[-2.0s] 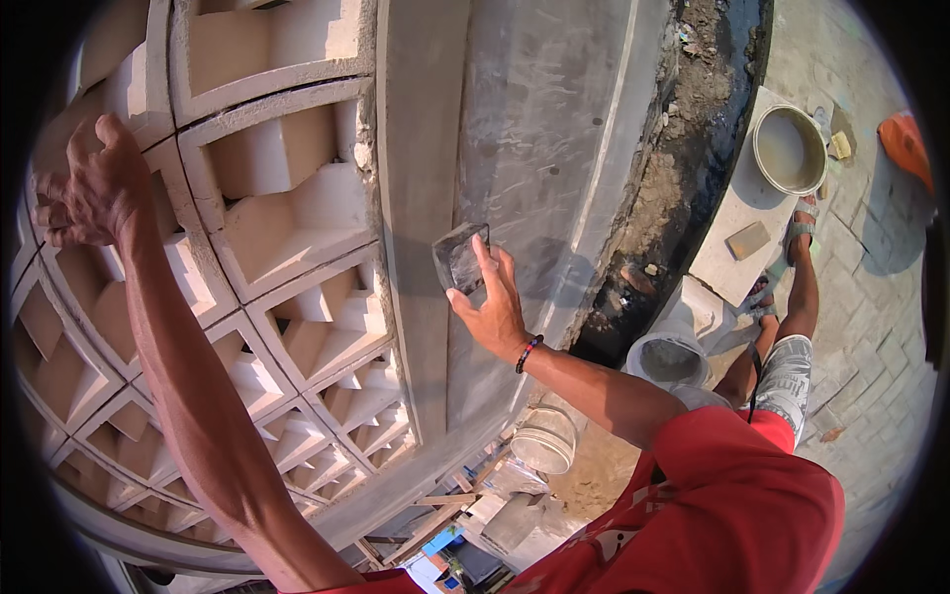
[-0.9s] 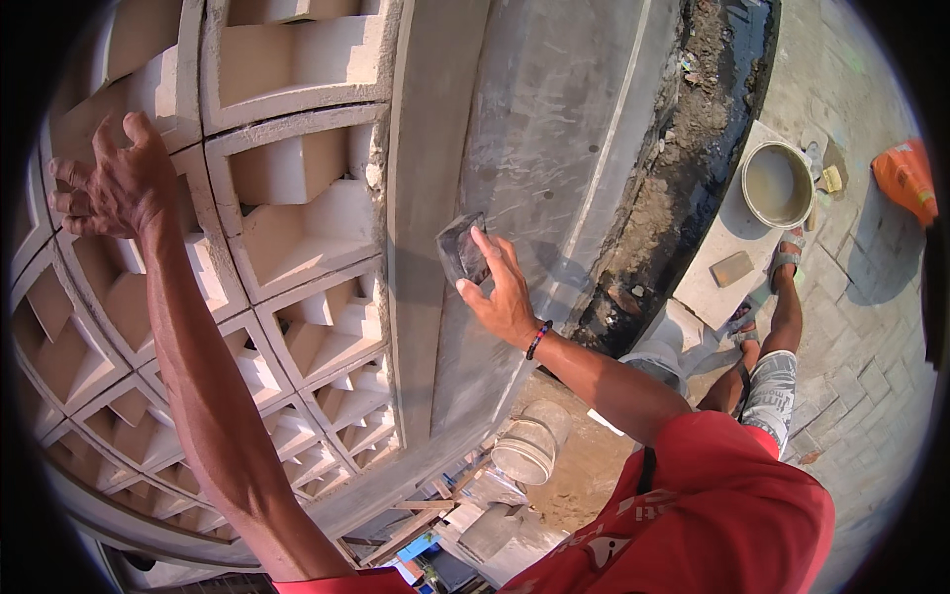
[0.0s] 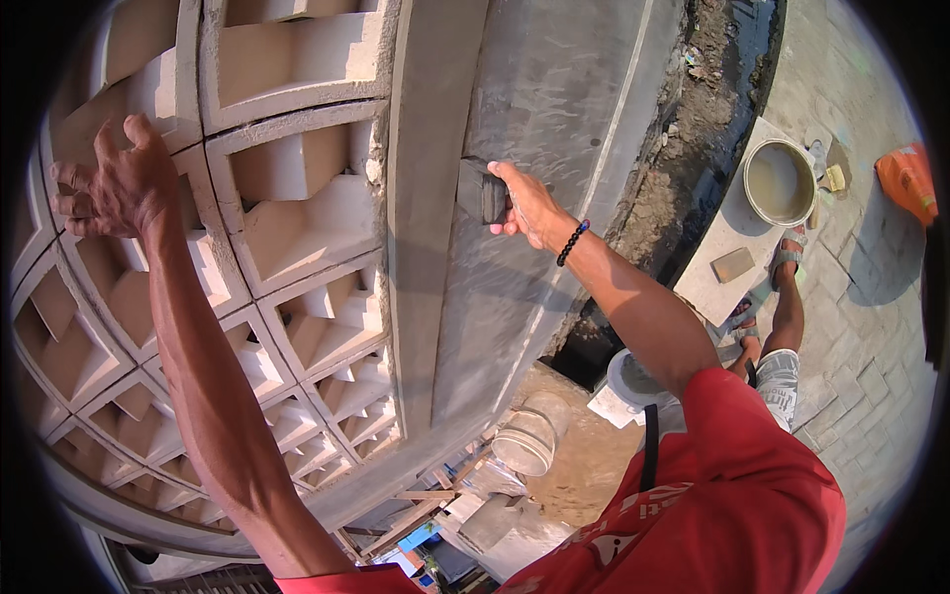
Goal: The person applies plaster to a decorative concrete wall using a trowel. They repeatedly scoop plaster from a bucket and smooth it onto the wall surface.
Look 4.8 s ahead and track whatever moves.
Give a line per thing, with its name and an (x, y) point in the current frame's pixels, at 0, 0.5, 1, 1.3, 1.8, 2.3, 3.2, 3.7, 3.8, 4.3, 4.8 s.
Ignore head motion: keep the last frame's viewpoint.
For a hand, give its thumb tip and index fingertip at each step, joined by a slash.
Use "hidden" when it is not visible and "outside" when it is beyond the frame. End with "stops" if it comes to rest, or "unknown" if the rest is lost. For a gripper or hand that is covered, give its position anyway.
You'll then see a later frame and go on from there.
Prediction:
small dark rectangular trowel: (482, 193) (459, 147) (462, 51) (538, 270) (768, 359) (867, 409) hidden (898, 394) (897, 392) (828, 431) (833, 450)
right hand: (498, 162)/(492, 179) (438, 181)/(471, 121) (440, 86)/(478, 25) (540, 297)/(542, 248) unknown

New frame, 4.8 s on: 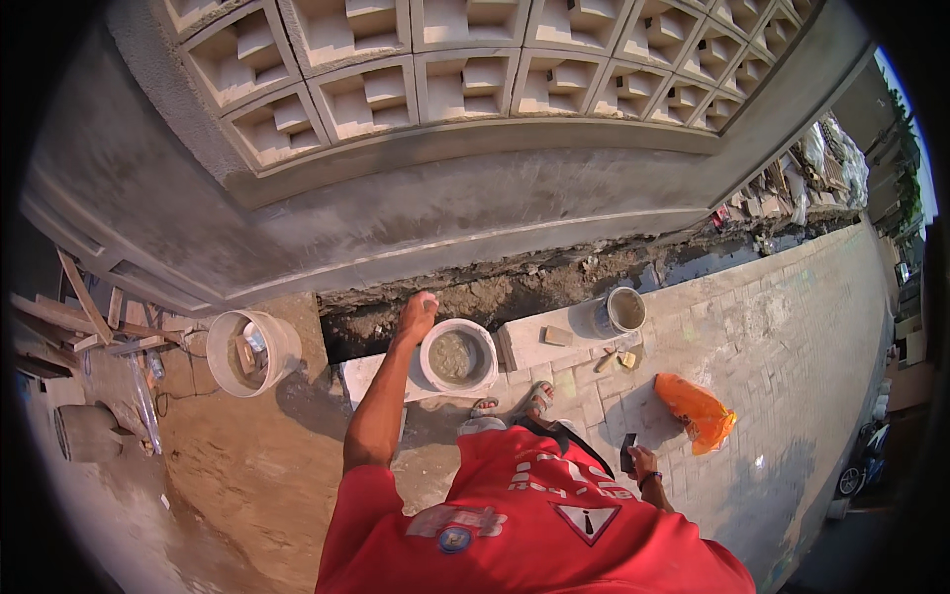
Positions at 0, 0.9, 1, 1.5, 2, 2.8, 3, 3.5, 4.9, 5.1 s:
small dark rectangular trowel: (628, 453) (609, 433) (618, 407) (630, 317) (617, 336) (664, 425) (654, 362) (593, 143) (508, 145) (551, 134)
left hand: (435, 303)/(431, 298) outside outside outside outside outside outside outside unknown
right hand: (629, 449)/(634, 446) (615, 430)/(608, 434) (625, 402)/(616, 405) (632, 316)/(636, 317) (605, 339)/(619, 332) (664, 407)/(670, 408) (650, 367)/(664, 358) (576, 143)/(604, 149) (492, 148)/(532, 146) (523, 139)/(559, 138)

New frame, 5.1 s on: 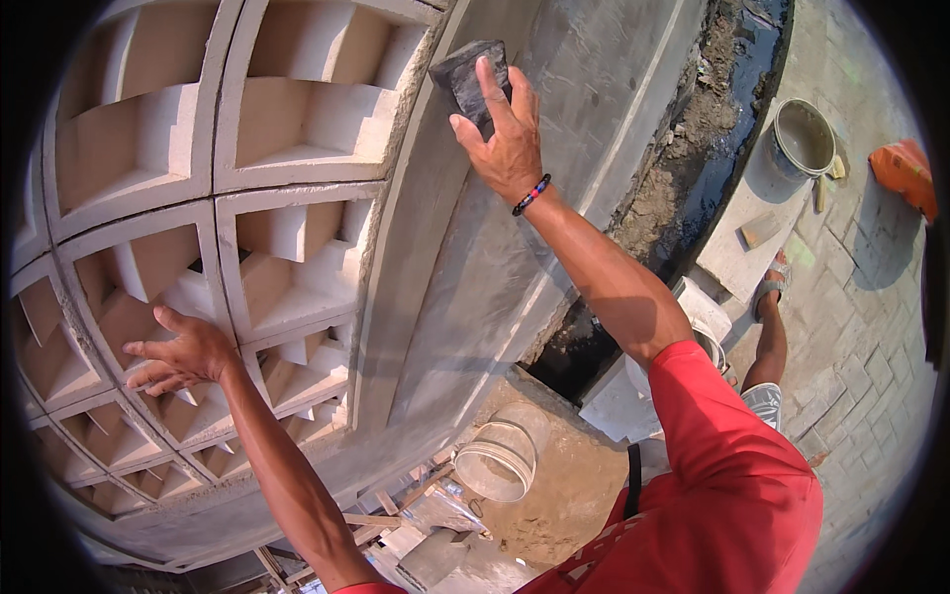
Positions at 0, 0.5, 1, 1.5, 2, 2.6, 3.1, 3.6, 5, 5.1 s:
small dark rectangular trowel: (473, 82) (501, 65) (484, 104) (541, 10) (505, 22) (478, 56) (466, 93) (498, 103) (474, 26) outside
right hand: (460, 136)/(485, 74) (468, 109)/(509, 60) (458, 138)/(499, 86) (523, 12)/outside (479, 40)/outside (450, 107)/(486, 50) (434, 147)/(477, 90) (456, 137)/(506, 90) (473, 22)/outside outside

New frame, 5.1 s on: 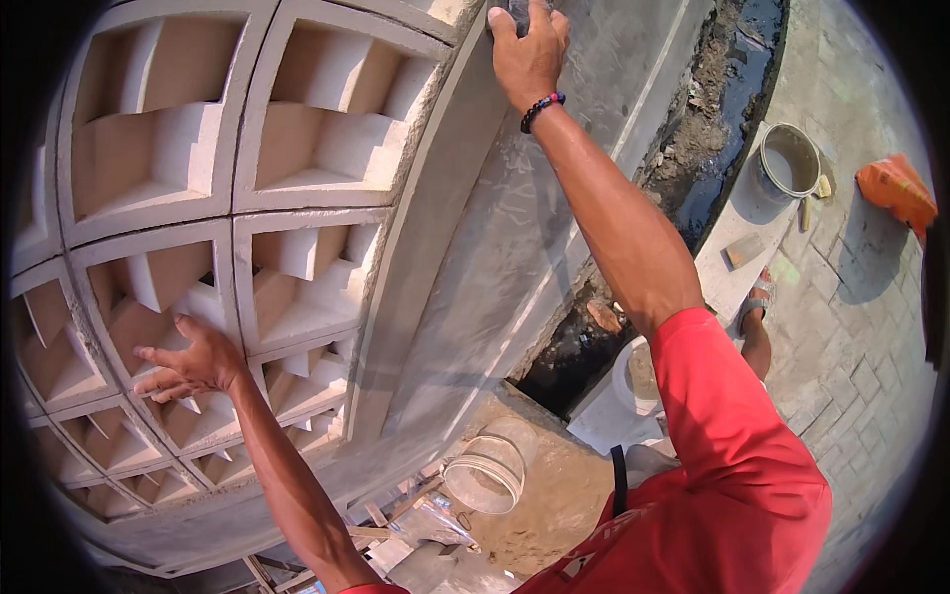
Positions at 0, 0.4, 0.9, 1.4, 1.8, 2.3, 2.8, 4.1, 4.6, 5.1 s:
small dark rectangular trowel: (520, 12) (548, 8) (526, 67) (498, 133) (477, 186) (511, 123) (500, 140) (505, 195) (480, 266) (463, 207)
right hand: (488, 24)/outside (516, 29)/(563, 4) (499, 87)/(539, 49) outside (450, 220)/(485, 175) (482, 147)/(525, 108) (472, 162)/(515, 120) (530, 174)/(500, 184) (492, 255)/(481, 261) (434, 235)/(479, 191)

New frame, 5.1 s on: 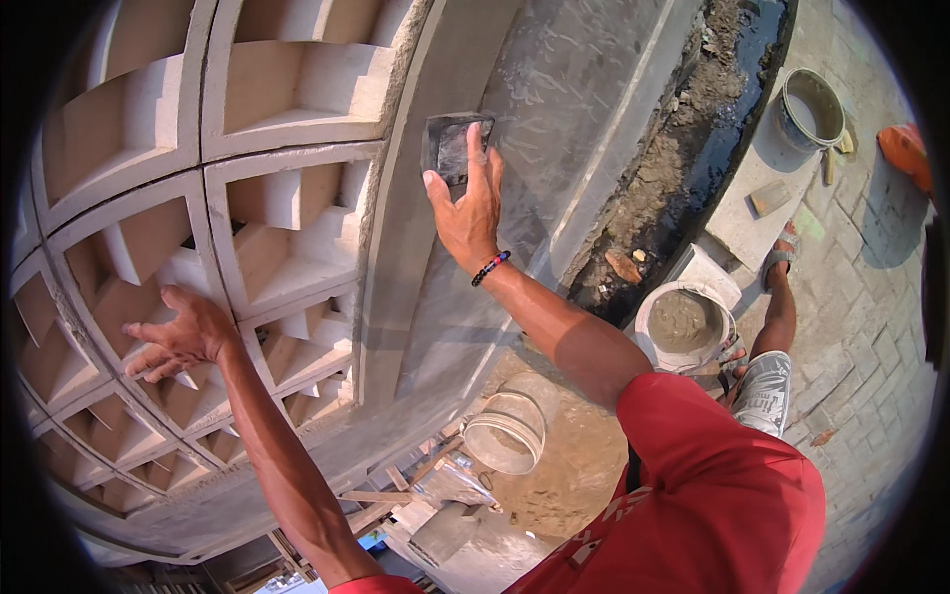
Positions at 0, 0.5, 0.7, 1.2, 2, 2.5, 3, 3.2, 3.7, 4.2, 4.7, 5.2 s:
small dark rectangular trowel: (456, 148) (463, 150) (456, 190) (490, 143) (553, 21) (561, 80) (527, 59) (507, 102) (554, 38) (511, 111) (508, 129) (561, 83)
right hand: (426, 181)/(472, 130) (433, 178)/(485, 128) (438, 226)/(475, 169) (468, 176)/(512, 124) (540, 18)/outside (590, 65)/(560, 72) (552, 34)/(516, 51) (529, 79)/(501, 97) (552, 49)/(578, 33) (489, 144)/(536, 90) (482, 159)/(531, 109) (590, 70)/(563, 78)

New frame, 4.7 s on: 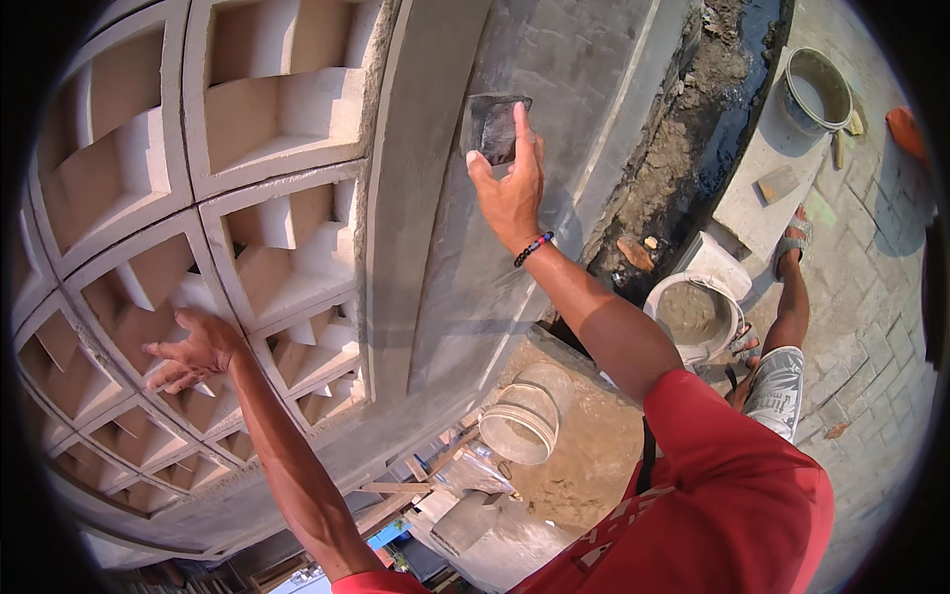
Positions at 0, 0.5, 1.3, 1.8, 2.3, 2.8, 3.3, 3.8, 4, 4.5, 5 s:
small dark rectangular trowel: (496, 128) (550, 76) outside (487, 144) (470, 88) (474, 97) (473, 98) (487, 26) (447, 172) (427, 151) (459, 3)
left hand: (175, 307)/(145, 347) (173, 309)/(144, 347) (177, 316)/(145, 352) (179, 311)/(148, 347) (176, 303)/(145, 340) (172, 303)/(144, 339) (171, 300)/(142, 335) (173, 297)/(142, 331) (176, 288)/(145, 321) (182, 286)/(151, 314) (183, 301)/(151, 328)
right hand: (472, 160)/(519, 106) (578, 61)/(553, 71) outside (502, 115)/(487, 137) (441, 117)/(495, 59) (450, 128)/(500, 72) (452, 128)/(506, 73) (470, 62)/(516, 3) (433, 205)/(454, 152) (423, 189)/(427, 134) (439, 34)/outside

